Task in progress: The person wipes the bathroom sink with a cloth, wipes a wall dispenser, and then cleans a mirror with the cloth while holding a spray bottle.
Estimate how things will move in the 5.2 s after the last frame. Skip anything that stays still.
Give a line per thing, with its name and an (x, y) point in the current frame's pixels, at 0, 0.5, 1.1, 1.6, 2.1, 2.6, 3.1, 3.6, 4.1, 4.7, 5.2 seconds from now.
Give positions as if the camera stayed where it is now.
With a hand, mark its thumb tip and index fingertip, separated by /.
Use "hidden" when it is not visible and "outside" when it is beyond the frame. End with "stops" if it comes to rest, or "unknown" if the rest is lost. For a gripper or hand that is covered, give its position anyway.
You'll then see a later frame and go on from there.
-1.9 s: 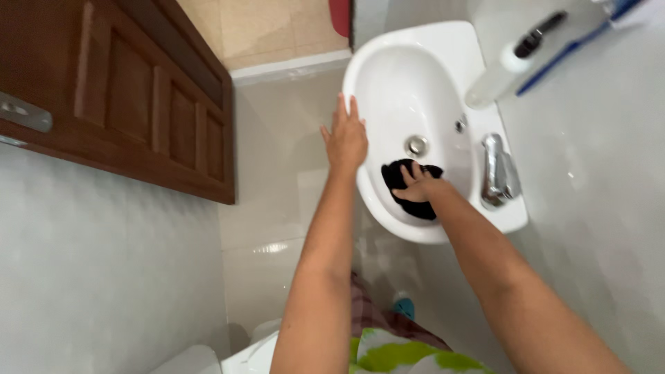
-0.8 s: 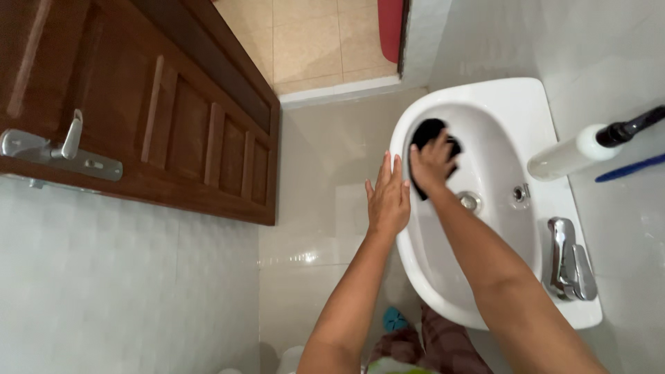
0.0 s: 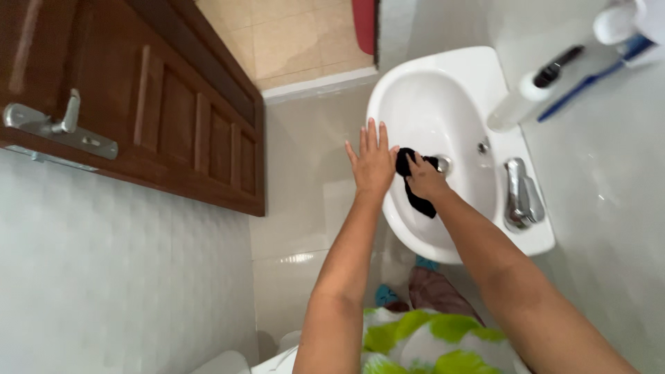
black cloth: (417, 179) (478, 138) (476, 224) (447, 266) (450, 291) (520, 271) (529, 240) (511, 252) (482, 280) (549, 245) (522, 204)
left hand: (396, 147)/(381, 123) (408, 192)/(396, 168) (419, 222)/(406, 198) (426, 278)/(412, 253) (447, 318)/(433, 291) (479, 312)/(466, 283) (493, 298)/(480, 269) (485, 296)/(471, 268) (469, 298)/(453, 270) (481, 288)/(466, 259) (480, 285)/(464, 256)
right hand: (405, 176)/(409, 153) (461, 165)/(462, 156) (464, 232)/(473, 217) (454, 285)/(450, 262) (443, 308)/(450, 290) (508, 287)/(522, 262) (521, 257)/(541, 242) (505, 259)/(535, 243) (474, 293)/(480, 275) (541, 258)/(568, 244) (524, 220)/(538, 212)

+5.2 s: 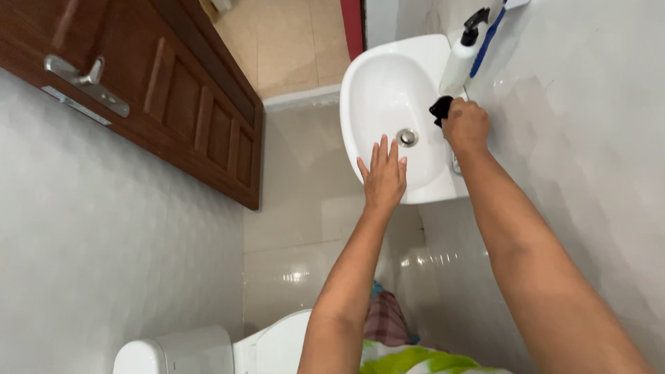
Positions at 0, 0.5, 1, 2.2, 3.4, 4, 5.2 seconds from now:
black cloth: (445, 110) (443, 139) (425, 142) (421, 142) (405, 164) (401, 147) (371, 124)
left hand: (404, 161)/(394, 142) (393, 169)/(383, 153) (382, 167)/(372, 152) (389, 147)/(380, 132) (365, 131)/(358, 119) (366, 128)/(360, 115) (348, 87)/(355, 73)
right hand: (448, 124)/(457, 116) (424, 159)/(429, 153) (429, 130)/(429, 130) (456, 121)/(452, 122) (403, 170)/(392, 159) (404, 156)/(391, 142) (376, 111)/(385, 88)

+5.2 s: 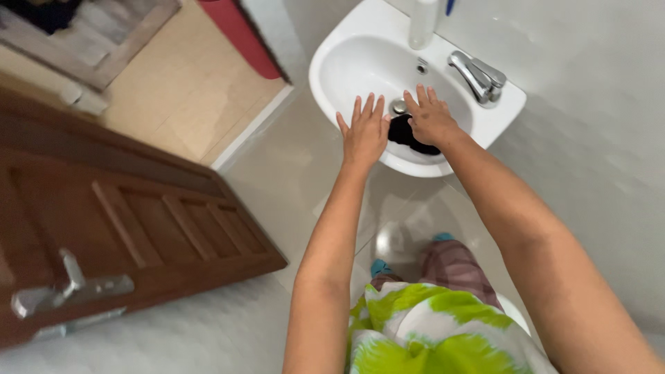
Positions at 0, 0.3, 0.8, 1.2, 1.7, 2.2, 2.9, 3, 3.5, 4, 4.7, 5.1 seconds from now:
black cloth: (412, 135) (406, 133) (396, 120) (409, 128) (419, 134) (419, 134) (418, 126) (395, 119) (397, 89) (397, 114) (376, 99) (390, 81)
left hand: (387, 118)/(382, 98) (380, 114)/(376, 94) (370, 88)/(370, 72) (376, 89)/(379, 72) (388, 86)/(394, 70) (373, 64)/(384, 50) (351, 30)/(363, 14) (344, 24)/(357, 8) (326, 12)/outside (346, 19)/(358, 7) (333, 11)/outside outside
right hand: (411, 120)/(406, 91) (407, 125)/(400, 102) (383, 135)/(378, 117) (403, 130)/(400, 118) (425, 98)/(443, 71) (406, 85)/(423, 68) (380, 102)/(402, 89) (369, 94)/(387, 91) (363, 55)/(392, 56) (366, 84)/(390, 87) (346, 68)/(352, 75) (353, 42)/(371, 49)

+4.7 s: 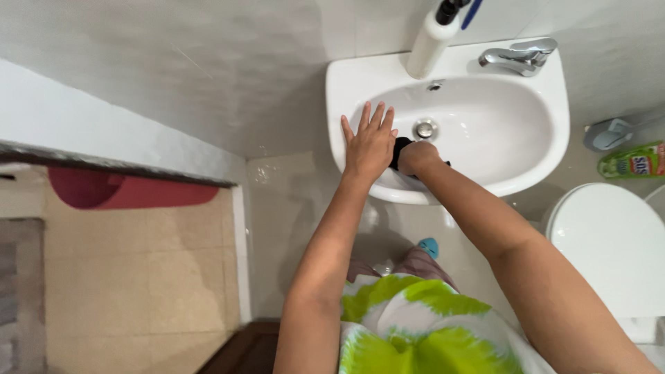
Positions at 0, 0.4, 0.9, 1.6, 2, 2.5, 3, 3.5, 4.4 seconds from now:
black cloth: (407, 155) (405, 129) (384, 79) (362, 82) (359, 84) (364, 80) (341, 113) (356, 100) (348, 103)
left hand: (393, 133)/(391, 111) (356, 129)/(352, 106) (316, 116)/(308, 95) (316, 114)/(308, 94) (376, 110)/(365, 79) (360, 81)/(326, 59) (346, 127)/(327, 117) (365, 128)/(317, 71) (346, 132)/(314, 100)
right hand: (405, 164)/(410, 163) (385, 133)/(405, 125) (363, 97)/(379, 67) (344, 102)/(350, 73) (391, 72)/(383, 52) (441, 96)/(431, 91) (417, 71)/(409, 72) (398, 83)/(399, 77) (394, 107)/(395, 102)

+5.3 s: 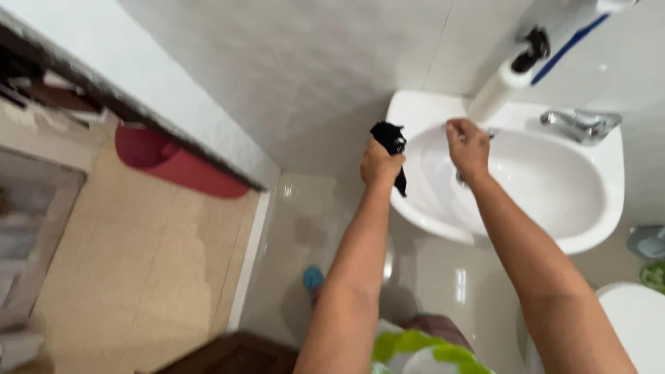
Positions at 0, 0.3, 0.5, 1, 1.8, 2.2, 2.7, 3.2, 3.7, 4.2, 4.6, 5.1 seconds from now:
black cloth: (390, 146) (396, 135) (392, 140) (380, 140) (382, 151) (391, 119) (384, 147) (395, 131) (388, 134) (378, 148) (377, 164) (424, 189)
left hand: (403, 158)/(377, 143) (413, 138)/(377, 128) (394, 137)/(377, 124) (381, 136)/(380, 141) (381, 145)/(377, 144) (397, 118)/(385, 114) (395, 154)/(378, 143) (405, 136)/(381, 122) (401, 141)/(378, 128) (394, 162)/(362, 139) (422, 159)/(406, 152) (408, 155)/(405, 148)
right hand: (449, 126)/(449, 122) (448, 126)/(448, 123) (448, 126)/(446, 124) (430, 123)/(430, 119) (416, 115)/(419, 97) (417, 134)/(424, 111) (418, 127)/(425, 103) (418, 138)/(427, 112) (425, 136)/(432, 112) (438, 139)/(440, 122) (441, 145)/(438, 146) (421, 183)/(420, 180)

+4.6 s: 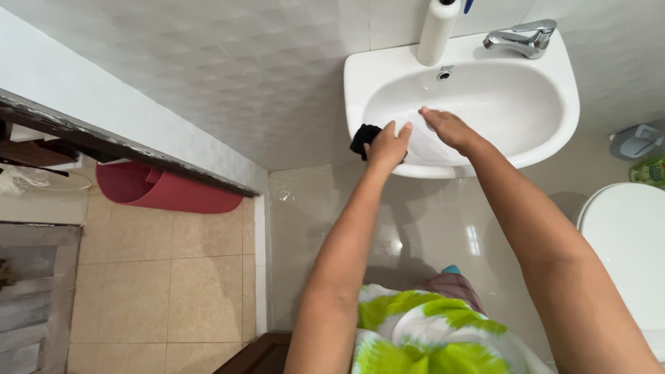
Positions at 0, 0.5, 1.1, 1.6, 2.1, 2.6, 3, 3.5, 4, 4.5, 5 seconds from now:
black cloth: (368, 141) (419, 157) (413, 168) (423, 176) (402, 136) (452, 166) (491, 175) (475, 169) (562, 166) stops
left hand: (410, 126)/(393, 123) (394, 125)/(391, 118) (404, 136)/(402, 127) (394, 133)/(390, 122) (389, 145)/(379, 127) (433, 162)/(421, 142) (443, 166)/(437, 143) (449, 174)/(441, 150) (519, 178)/(521, 151) (542, 177)/(541, 150) (558, 178)/(554, 152)
right hand: (425, 109)/(423, 111) (415, 151)/(414, 149) (408, 167)/(412, 163) (430, 193)/(419, 160) (391, 170)/(373, 142) (459, 190)/(454, 189) (488, 193)/(474, 186) (470, 178)/(456, 167) (561, 163)/(554, 148) (564, 185)/(571, 157) (581, 170)/(570, 164)

